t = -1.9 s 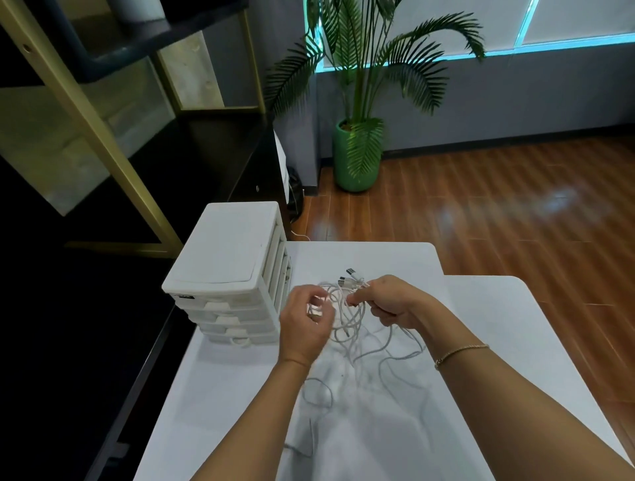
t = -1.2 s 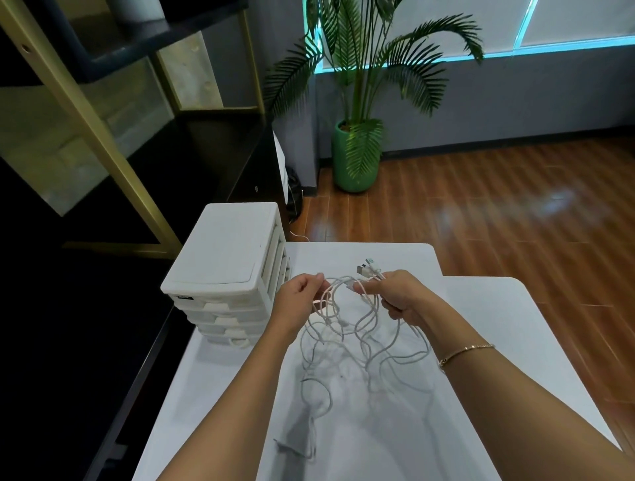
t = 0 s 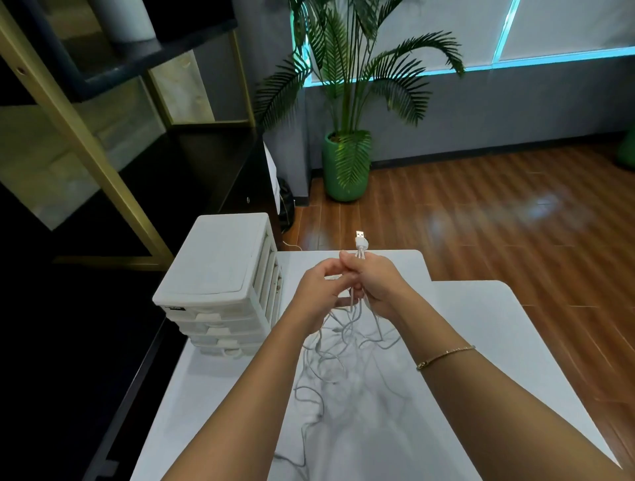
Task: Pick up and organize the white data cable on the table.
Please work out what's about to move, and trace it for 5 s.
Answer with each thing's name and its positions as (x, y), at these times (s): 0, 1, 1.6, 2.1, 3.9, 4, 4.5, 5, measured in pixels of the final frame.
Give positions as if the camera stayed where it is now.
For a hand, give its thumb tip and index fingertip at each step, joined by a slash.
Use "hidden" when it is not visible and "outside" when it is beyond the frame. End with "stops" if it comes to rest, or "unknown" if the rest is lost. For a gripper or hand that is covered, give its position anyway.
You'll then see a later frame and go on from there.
bunch of white data cables: (347, 322) (362, 289) (366, 288) (370, 285) hidden hidden (383, 257) (387, 288)
left hand: (358, 269)/(359, 262) (323, 343)/(331, 344) (290, 351)/(293, 333) (297, 374)/(285, 368) unknown
right hand: (339, 251)/(337, 264) (405, 179)/(406, 190) (440, 130)/(435, 143) (464, 83)/(455, 98) unknown

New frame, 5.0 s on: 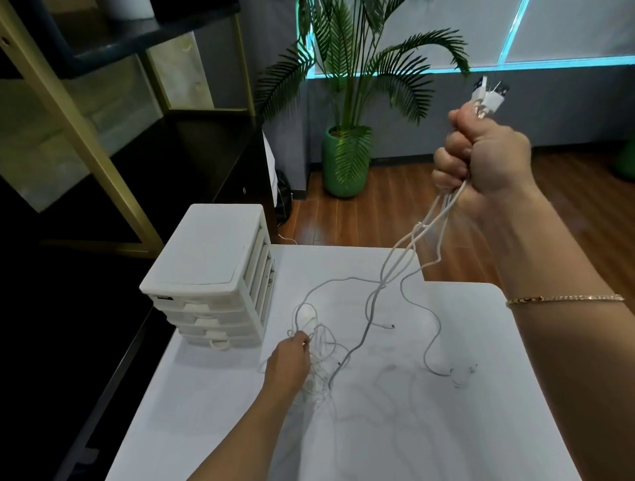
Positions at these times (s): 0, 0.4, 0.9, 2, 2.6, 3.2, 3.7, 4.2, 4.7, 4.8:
bunch of white data cables: (379, 288) (388, 296) (351, 327) (346, 342) (355, 338) (365, 308) (372, 277) (388, 260) (373, 252) (375, 253)
left hand: (306, 340)/(305, 337) (299, 375)/(306, 373) (313, 333)/(319, 335) (285, 350)/(294, 351) (360, 306)/(357, 298) (296, 340)/(316, 327) (266, 366)/(270, 365) (265, 381)/(259, 382) (350, 305)/(350, 320) (359, 298)/(356, 328)
right hand: (460, 107)/(452, 122) (452, 133)/(445, 148) (375, 247)/(374, 260) (355, 288)/(360, 298) (357, 259)/(356, 270) (417, 203)/(408, 207) (475, 135)/(468, 139) (525, 79)/(515, 79) (490, 37)/(475, 41) (496, 38)/(480, 41)

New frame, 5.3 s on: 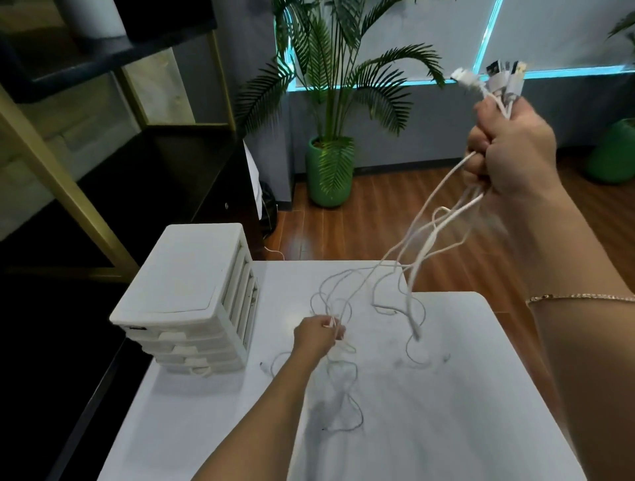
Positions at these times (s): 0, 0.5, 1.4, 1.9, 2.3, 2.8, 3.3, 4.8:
bunch of white data cables: (397, 266) (376, 294) (362, 312) (376, 316) (389, 333) (395, 326) (399, 298) (407, 317)
left hand: (337, 328)/(341, 327) (324, 269)/(325, 274) (263, 311)/(279, 319) (262, 303)/(269, 305) (249, 296)/(273, 337) (288, 275)/(311, 334) (279, 383)/(297, 382) (387, 248)/(398, 258)
right hand: (485, 99)/(475, 101) (384, 213)/(388, 220) (380, 264)/(385, 269) (394, 267)/(402, 273) (416, 244)/(430, 247) (427, 204)/(427, 228) (437, 146)/(432, 180) (396, 257)/(402, 252)

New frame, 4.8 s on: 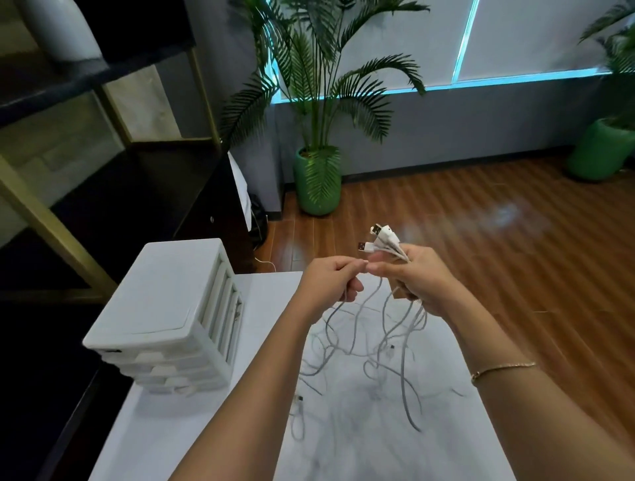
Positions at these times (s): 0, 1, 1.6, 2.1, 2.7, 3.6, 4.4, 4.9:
bunch of white data cables: (379, 327) (367, 316) (373, 323) (376, 322) (375, 319) (343, 330) (333, 342) (332, 352)
left hand: (358, 259)/(369, 267) (283, 261)/(282, 269) (291, 272)/(282, 294) (297, 303)/(294, 318) (259, 333)/(255, 317) (336, 228)/(353, 237) (301, 233)/(312, 240) (262, 239)/(276, 254)
right hand: (366, 267)/(372, 262) (406, 222)/(410, 239) (397, 233)/(416, 232) (395, 244)/(415, 225) (404, 184)/(410, 203) (325, 261)/(325, 276) (297, 285)/(300, 295) (284, 298)/(290, 323)

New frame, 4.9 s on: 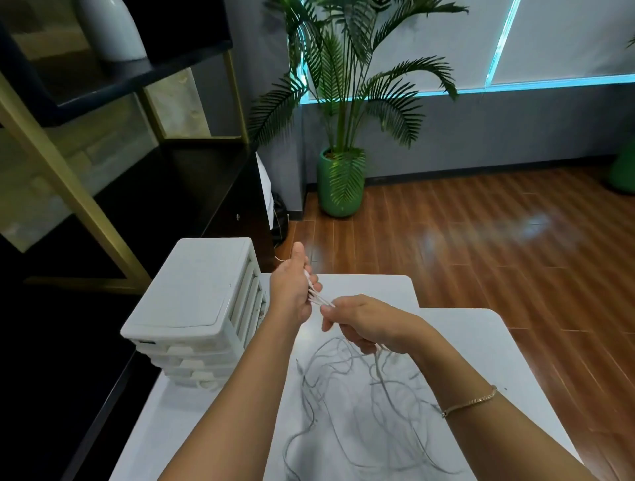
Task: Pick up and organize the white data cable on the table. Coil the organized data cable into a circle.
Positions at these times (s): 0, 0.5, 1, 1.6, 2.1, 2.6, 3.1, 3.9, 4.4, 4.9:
bunch of white data cables: (365, 362) (377, 357) (343, 391) (355, 415) (351, 407) (359, 400) (359, 406) (357, 405) (357, 406) (348, 410)
left hand: (298, 243)/(311, 259) (305, 278)/(309, 295) (314, 345)/(316, 366) (276, 383)/(280, 401) (267, 402)/(266, 421) (257, 403)/(258, 419) (260, 404)/(263, 415) (227, 425)/(236, 429) (246, 434)/(250, 448) (207, 383)/(227, 401)
right hand: (320, 304)/(325, 329) (351, 293)/(355, 309) (313, 342)/(314, 356) (299, 408)/(304, 416) (283, 393)/(292, 415) (317, 387)/(343, 390) (258, 410)/(262, 432) (264, 406)/(269, 425) (271, 400)/(280, 414) (255, 407)/(260, 430)

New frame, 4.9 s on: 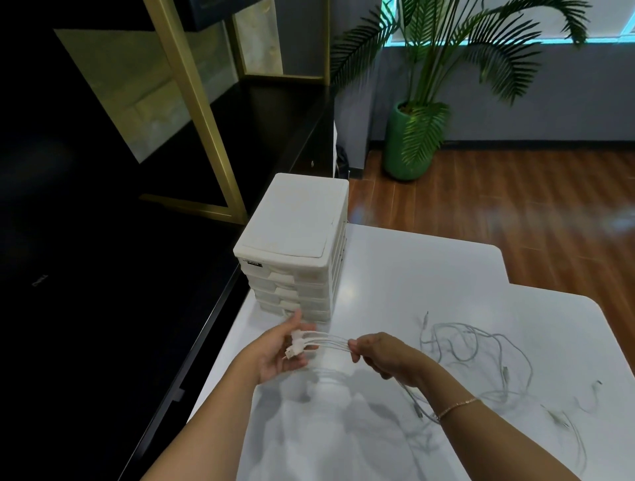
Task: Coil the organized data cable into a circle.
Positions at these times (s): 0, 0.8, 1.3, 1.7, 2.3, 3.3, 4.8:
bunch of white data cables: (446, 362) (427, 368) (428, 369) (437, 368) (442, 363) (443, 367) (426, 370)
left hand: (303, 311)/(319, 331) (303, 344)/(300, 357) (311, 348)/(319, 348) (313, 353)/(323, 351) (311, 350)/(318, 348) (319, 348)/(328, 340) (300, 349)/(313, 355)
right hand: (348, 341)/(355, 361) (336, 340)/(336, 362) (324, 366)/(328, 394) (351, 404)/(342, 406) (340, 378)/(338, 398) (367, 356)/(363, 367) (338, 391)/(352, 408)

